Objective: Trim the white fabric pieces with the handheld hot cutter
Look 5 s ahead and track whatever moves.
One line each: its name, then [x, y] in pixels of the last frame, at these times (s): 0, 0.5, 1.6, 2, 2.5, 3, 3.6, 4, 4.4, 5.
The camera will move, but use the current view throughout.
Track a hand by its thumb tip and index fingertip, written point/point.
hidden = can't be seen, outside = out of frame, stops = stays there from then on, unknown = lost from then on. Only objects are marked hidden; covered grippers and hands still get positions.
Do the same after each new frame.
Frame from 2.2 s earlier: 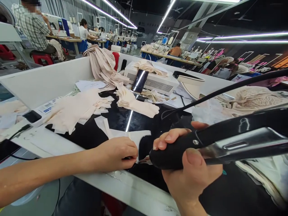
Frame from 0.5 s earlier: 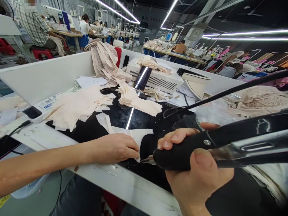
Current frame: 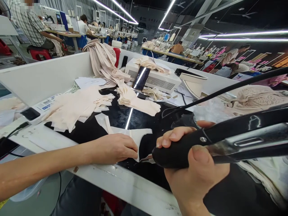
black handheld hot cutter: [230, 138] [231, 138] [250, 141] [255, 119] [214, 115] [220, 114] [229, 116] [220, 120] [226, 124] [225, 114]
white fabric piece: [127, 133] [127, 133] [128, 139] [123, 163] [120, 159] [120, 159] [120, 160] [120, 160] [122, 160] [123, 161]
left hand: [132, 153]/[137, 161] [133, 154]/[137, 162] [127, 158]/[135, 169] [130, 155]/[143, 163] [140, 148]/[146, 146] [141, 148]/[146, 145] [142, 148]/[146, 145] [142, 147]/[146, 145] [136, 147]/[137, 149] [137, 147]/[137, 150]
right hand: [188, 135]/[200, 123] [186, 134]/[199, 123] [199, 135]/[207, 123] [213, 113]/[216, 117] [189, 112]/[193, 114] [190, 112]/[196, 114] [195, 113]/[200, 114] [189, 116]/[197, 118] [193, 119]/[199, 120] [193, 111]/[199, 107]

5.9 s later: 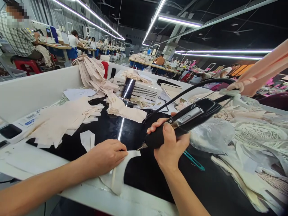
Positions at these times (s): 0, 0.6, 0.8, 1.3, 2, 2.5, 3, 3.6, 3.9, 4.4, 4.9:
black handheld hot cutter: [184, 121] [187, 127] [193, 127] [198, 138] [203, 147] [200, 144] [177, 127] [173, 126] [174, 130] [167, 123] [161, 119]
white fabric piece: [113, 172] [113, 172] [113, 172] [112, 171] [105, 144] [107, 148] [108, 148] [110, 145] stops
left hand: [126, 155]/[127, 158] [125, 155]/[128, 157] [125, 155]/[127, 157] [114, 153]/[123, 154] [110, 157]/[116, 163] [127, 184]/[126, 162] [128, 186]/[128, 163] [122, 181]/[125, 162] [119, 183]/[121, 164] [119, 182]/[121, 163] [115, 171]/[120, 161]
right hand: [164, 120]/[171, 120] [164, 124]/[173, 119] [167, 124]/[178, 119] [166, 131]/[178, 129] [167, 143]/[180, 136] [165, 141]/[177, 132] [150, 126]/[162, 121] [144, 125]/[159, 121] [144, 128]/[158, 124] [142, 122]/[155, 120] [139, 120]/[152, 115]

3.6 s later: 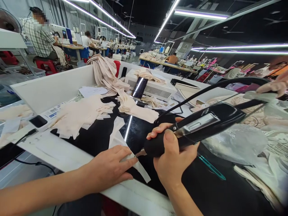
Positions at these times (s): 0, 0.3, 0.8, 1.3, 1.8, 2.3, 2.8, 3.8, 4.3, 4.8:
black handheld hot cutter: [194, 128] [197, 131] [188, 124] [181, 120] [235, 147] [240, 156] [236, 156] [235, 155] [233, 148] [217, 141]
white fabric piece: [122, 143] [121, 144] [121, 143] [121, 142] [130, 148] [131, 149] [125, 153] [124, 149] stops
left hand: [133, 178]/[136, 160] [130, 180]/[132, 162] [129, 179]/[132, 161] [126, 168]/[131, 159] [127, 153]/[128, 152] [128, 155]/[129, 153] [137, 174]/[136, 178] [136, 172]/[137, 168] [134, 168]/[138, 169] [136, 171]/[139, 168]
right hand: [161, 125]/[177, 121] [162, 127]/[176, 125] [159, 122]/[172, 120] [156, 119]/[170, 115] [190, 139]/[204, 132] [192, 148]/[203, 139] [190, 150]/[199, 139] [188, 148]/[198, 138] [189, 141]/[200, 133] [180, 136]/[191, 129]

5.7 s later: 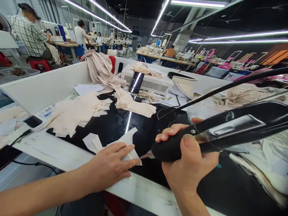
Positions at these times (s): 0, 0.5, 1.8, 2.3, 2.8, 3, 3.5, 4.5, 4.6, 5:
black handheld hot cutter: [220, 132] [216, 139] [221, 143] [223, 136] [207, 129] [207, 126] [205, 128] [193, 130] stops
white fabric piece: [123, 142] [122, 148] [124, 147] [125, 147] [126, 147] [126, 147] [130, 159] [124, 171] stops
left hand: [132, 173]/[138, 161] [137, 181]/[141, 166] [132, 171]/[135, 161] [131, 171]/[136, 163] [131, 170]/[136, 162] [130, 170]/[136, 162] [137, 181]/[137, 162] [120, 150]/[126, 154] [121, 153]/[128, 155] [119, 161]/[128, 156]
right hand: [178, 127]/[193, 121] [177, 137]/[187, 127] [181, 139]/[191, 128] [181, 131]/[193, 123] [170, 126]/[184, 120] [170, 123]/[184, 117] [168, 127]/[181, 118] [162, 130]/[176, 129] [162, 130]/[175, 128] [161, 129]/[174, 131]

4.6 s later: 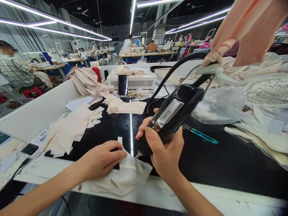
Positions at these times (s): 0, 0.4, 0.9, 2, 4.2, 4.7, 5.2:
black handheld hot cutter: [170, 116] [169, 117] [163, 115] [150, 109] [192, 89] stops
white fabric piece: [126, 174] [127, 175] [126, 176] [126, 174] [122, 188] [115, 189] [98, 162]
left hand: [120, 157]/[128, 157] [121, 165]/[128, 158] [121, 166]/[129, 157] [125, 167]/[131, 158] [143, 160]/[128, 164] [138, 157]/[133, 163] [116, 136]/[110, 143]
right hand: [141, 125]/[153, 120] [140, 124]/[153, 122] [137, 122]/[147, 119] [129, 115]/[138, 113] unknown

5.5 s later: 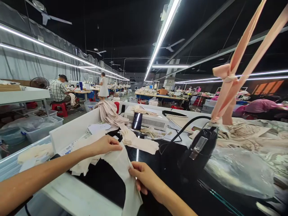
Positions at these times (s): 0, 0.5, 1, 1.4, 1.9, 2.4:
white fabric piece: [125, 171] [136, 129] [134, 139] [139, 142] [141, 143] [136, 141]
left hand: [126, 148]/[115, 152] [130, 130]/[133, 132] [123, 138]/[129, 139] [137, 137]/[139, 134] [135, 144]/[135, 136] [102, 135]/[101, 132]
right hand: [125, 170]/[126, 174] [143, 137]/[144, 133] [143, 151]/[145, 146] [141, 153]/[143, 148] [143, 156]/[136, 150] [128, 184]/[116, 183]

